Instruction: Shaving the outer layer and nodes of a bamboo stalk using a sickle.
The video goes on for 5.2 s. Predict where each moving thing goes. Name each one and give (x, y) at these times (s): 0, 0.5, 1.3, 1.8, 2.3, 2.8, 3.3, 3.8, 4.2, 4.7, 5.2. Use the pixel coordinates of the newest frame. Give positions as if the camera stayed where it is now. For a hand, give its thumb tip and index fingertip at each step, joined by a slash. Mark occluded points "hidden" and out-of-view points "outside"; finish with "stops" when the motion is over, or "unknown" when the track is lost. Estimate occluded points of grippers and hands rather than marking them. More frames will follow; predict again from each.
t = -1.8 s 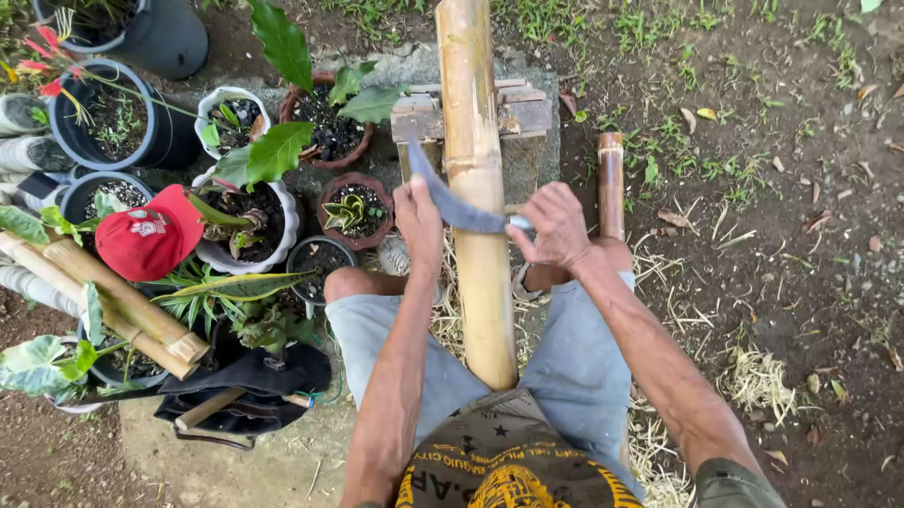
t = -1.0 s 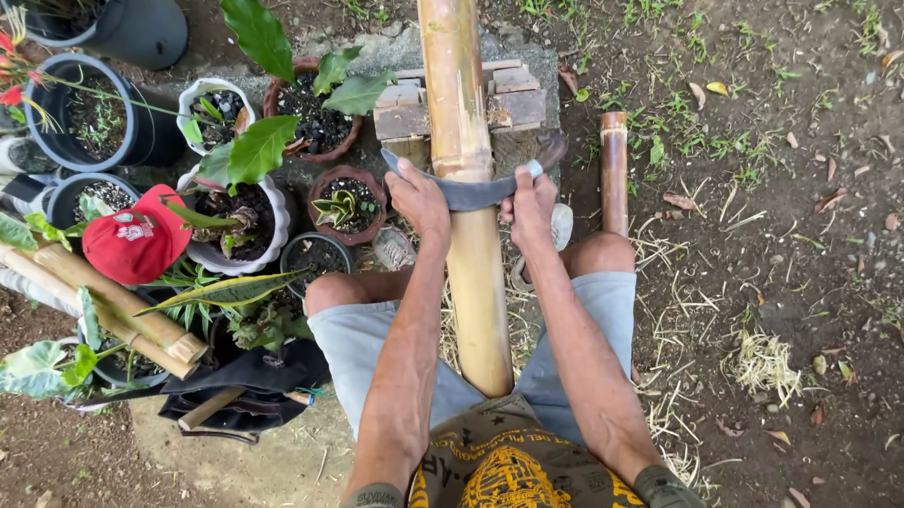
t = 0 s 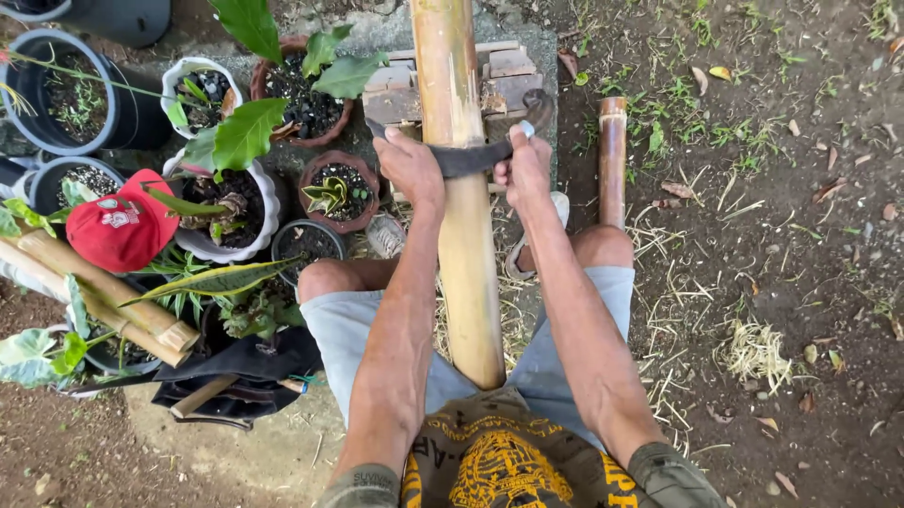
curved sickle with dark handle: (470, 159) (472, 154) (476, 154) (481, 187) (483, 179) (489, 174) (487, 207) (488, 208) (489, 205) (491, 187) (488, 174)
left hand: (388, 128)/(397, 141) (395, 114)/(397, 122) (390, 128)/(402, 145) (385, 165)/(402, 179) (390, 156)/(405, 169) (392, 148)/(412, 160) (390, 182)/(409, 192) (396, 181)/(413, 191) (393, 179)/(410, 176) (401, 159)/(420, 168) (392, 145)/(403, 156)
right hand: (517, 125)/(514, 144) (521, 121)/(516, 141) (524, 111)/(519, 134) (526, 150)/(522, 161) (552, 116)/(542, 122) (558, 111)/(557, 106) (559, 134)/(551, 135) (551, 132)/(543, 127) (552, 115)/(547, 116) (562, 114)/(555, 116) (567, 110)/(551, 127)

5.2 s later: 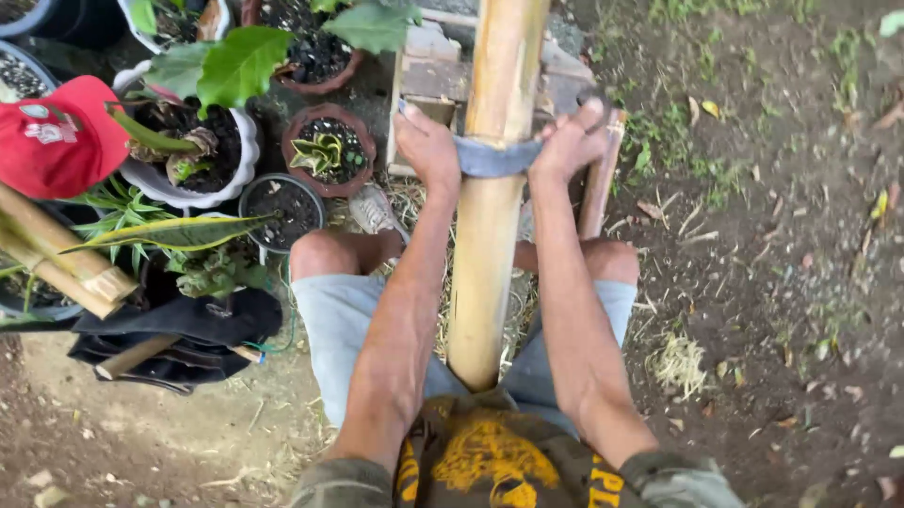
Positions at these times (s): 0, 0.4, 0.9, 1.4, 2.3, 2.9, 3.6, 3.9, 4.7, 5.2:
curved sickle with dark handle: (506, 159) (513, 192) (510, 163) (509, 180) (512, 158) (511, 205) (510, 186) (511, 201) (517, 160) (524, 139)
left hand: (411, 106)/(418, 120) (421, 141)/(428, 151) (420, 121)/(433, 138) (419, 139)/(431, 152) (421, 106)/(439, 123) (415, 154)/(427, 167) (418, 129)/(434, 143) (416, 147)/(431, 163) (418, 100)/(429, 115) (428, 77)/(441, 91)
right hand: (598, 113)/(578, 126) (597, 139)/(596, 134) (605, 100)/(587, 104) (600, 127)/(587, 134) (607, 98)/(591, 101) (602, 145)/(602, 136) (613, 122)/(602, 125) (608, 142)/(596, 142) (618, 101)/(604, 109) (624, 76)/(607, 94)

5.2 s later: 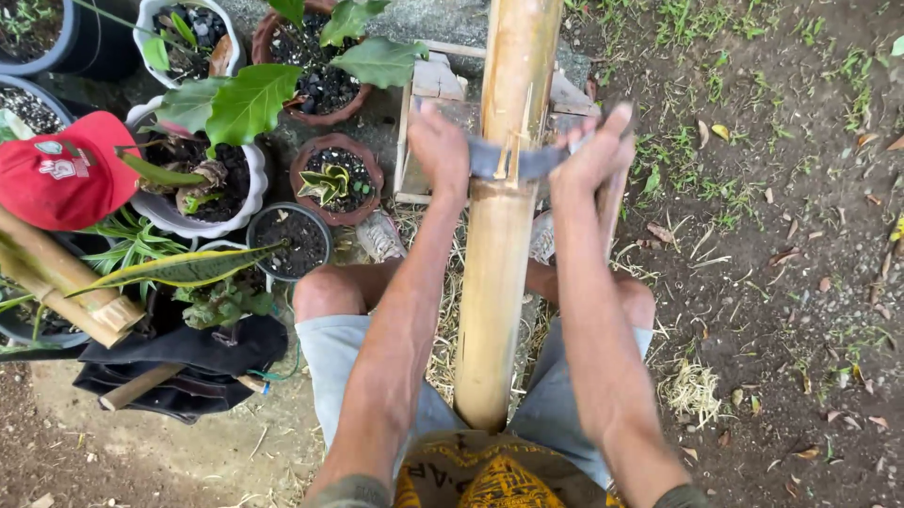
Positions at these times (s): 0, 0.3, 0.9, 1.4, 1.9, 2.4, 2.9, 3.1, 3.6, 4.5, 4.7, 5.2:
curved sickle with dark handle: (523, 164) (569, 70) (615, 80) (615, 135) (511, 224) (507, 201) (504, 196) (500, 203) (501, 212) (517, 166) (511, 204) (508, 220)
long thick bamboo stalk: (503, 205) (503, 205) (510, 196) (522, 204) (502, 234) stops
left hand: (427, 104)/(441, 117) (434, 11)/(447, 33) (511, 310)/(504, 275) (517, 309)/(501, 279) (425, 187)/(432, 201) (419, 160)/(432, 173) (416, 152)/(428, 165) (412, 157)/(426, 170) (415, 157)/(429, 170) (424, 114)/(433, 124) (418, 158)/(433, 165) (415, 172)/(431, 179)
right hand: (622, 103)/(606, 120) (695, 11)/(665, 20) (713, 74)/(693, 73) (721, 128)/(698, 130) (599, 178)/(584, 185) (592, 155)/(577, 163) (591, 146)/(577, 155) (586, 151)/(573, 159) (581, 153)/(567, 165) (602, 117)/(590, 130) (598, 152)/(604, 157) (593, 146)/(596, 151)

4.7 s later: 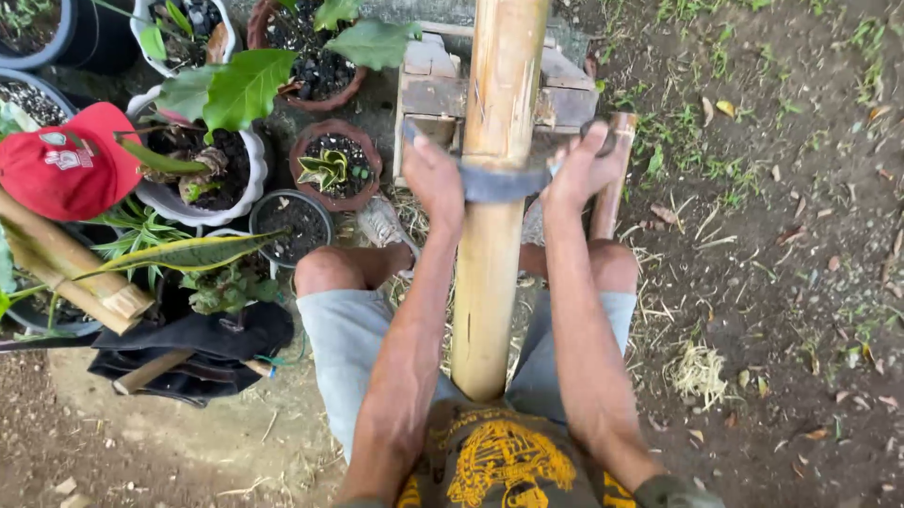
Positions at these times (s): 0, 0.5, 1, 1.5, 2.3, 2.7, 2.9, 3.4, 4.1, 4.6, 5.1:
curved sickle with dark handle: (511, 185) (508, 201) (507, 178) (514, 176) (511, 204) (511, 191) (508, 195) (509, 188) (514, 200) (512, 212) (509, 215)
left hand: (420, 138)/(434, 147) (417, 154)/(433, 161) (425, 131)/(439, 155) (421, 125)/(433, 140) (421, 157)/(431, 169) (424, 142)/(433, 157) (420, 148)/(429, 160) (423, 130)/(433, 142) (428, 144)/(435, 150) (418, 167)/(434, 176) (417, 167)/(431, 176)
right hand: (598, 133)/(603, 138) (592, 127)/(595, 132) (597, 131)/(595, 132) (603, 132)/(595, 141) (595, 149)/(589, 159) (599, 135)/(586, 148) (594, 138)/(581, 152) (596, 132)/(606, 133) (601, 148)/(587, 159) (600, 151)/(590, 160) (596, 144)/(598, 146)

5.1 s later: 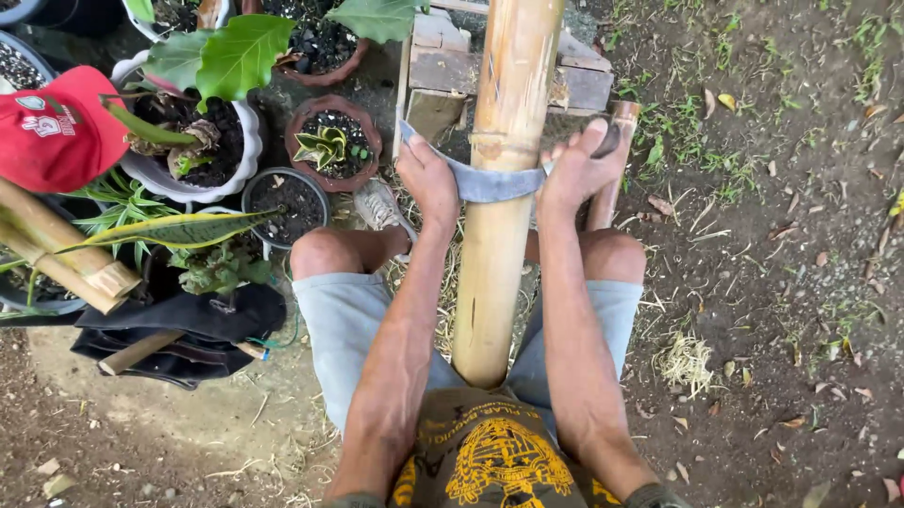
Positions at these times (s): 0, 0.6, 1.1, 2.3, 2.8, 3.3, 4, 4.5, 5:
curved sickle with dark handle: (508, 185) (512, 154) (511, 156) (512, 166) (532, 150) (625, 126) (548, 192) (531, 216) (520, 233)
long thick bamboo stalk: (500, 183) (500, 183) (500, 183) (500, 183) (500, 183) (501, 185) (526, 140) (530, 147) (533, 156)
left hand: (414, 134)/(429, 145) (415, 100)/(429, 114) (422, 101)/(430, 115) (419, 116)/(432, 126) (444, 81)/(454, 99) (502, 277)/(499, 252) (535, 242)/(511, 218) (538, 278)/(488, 247) (540, 293)/(497, 246)
right hand: (600, 107)/(602, 110) (604, 94)/(595, 102) (610, 98)/(593, 113) (606, 109)/(588, 124) (636, 102)/(622, 110) (690, 140)/(682, 133) (648, 166)/(631, 168) (621, 181)/(606, 187) (616, 190)/(600, 195)

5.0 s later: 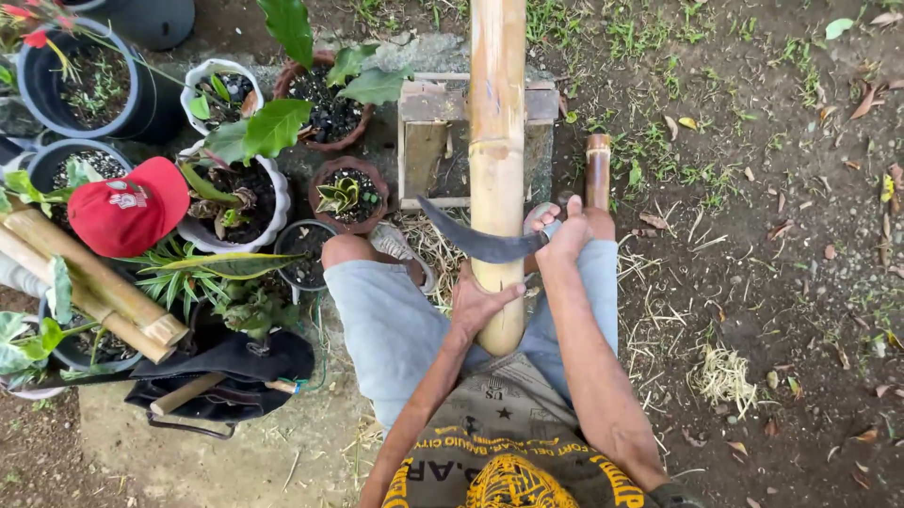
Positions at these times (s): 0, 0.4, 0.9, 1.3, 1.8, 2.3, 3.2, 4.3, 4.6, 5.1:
curved sickle with dark handle: (506, 248) (501, 229) (490, 240) (496, 247) (503, 257) (491, 268) (499, 250) (477, 206) (481, 195) (482, 193)
small wooden stool: (476, 134) (476, 134) (476, 134) (475, 117) (477, 99) (498, 97) (501, 129) stops
left hand: (524, 288)/(482, 256) (511, 275)/(487, 252) (488, 221)/(469, 198) (487, 224)/(471, 203) (487, 224)/(476, 211) (475, 238)/(472, 225) (490, 231)/(489, 215) (524, 287)/(470, 256) (528, 278)/(477, 259) (531, 276)/(479, 261)
right hand: (583, 195)/(570, 202) (585, 183)/(572, 188) (578, 199)/(564, 199) (561, 103)/(550, 115) (552, 109)/(545, 108) (575, 99)/(570, 95) (536, 259)/(537, 229) (496, 233)/(504, 213) (496, 223)/(507, 203) (497, 218)/(509, 201)

